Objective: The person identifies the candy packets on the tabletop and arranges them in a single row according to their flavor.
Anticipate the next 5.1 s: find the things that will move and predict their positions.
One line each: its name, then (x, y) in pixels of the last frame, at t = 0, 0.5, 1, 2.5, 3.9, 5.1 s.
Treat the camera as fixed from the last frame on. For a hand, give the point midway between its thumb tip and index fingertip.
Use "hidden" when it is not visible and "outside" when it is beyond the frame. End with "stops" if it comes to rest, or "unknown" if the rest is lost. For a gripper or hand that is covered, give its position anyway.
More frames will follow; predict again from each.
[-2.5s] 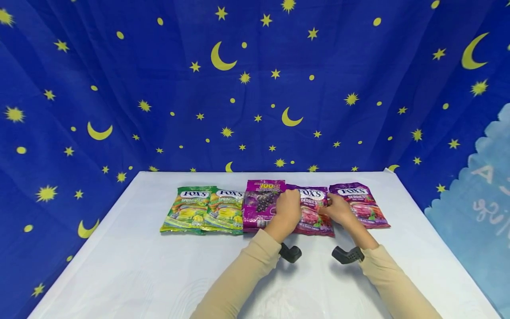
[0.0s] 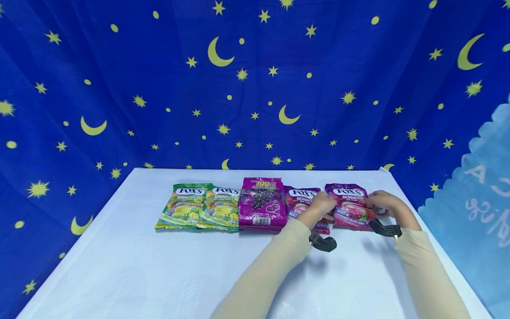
purple Fox's Berries candy packet: (351, 206) (350, 212) (348, 217) (302, 211) stops
left hand: (333, 204) (329, 208) (327, 214) (280, 201) stops
right hand: (367, 203) (366, 208) (365, 209) (318, 202) stops

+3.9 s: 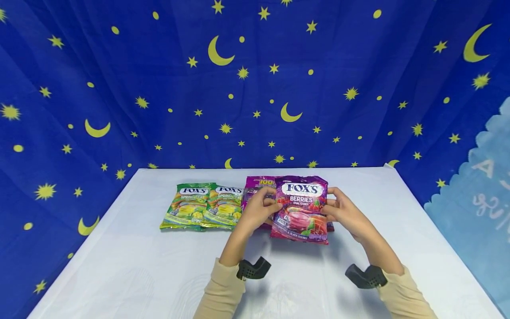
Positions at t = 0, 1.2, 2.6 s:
purple Fox's Berries candy packet: (301, 209) (303, 210) (353, 209)
left hand: (278, 199) (280, 201) (333, 208)
right hand: (319, 201) (319, 201) (367, 200)

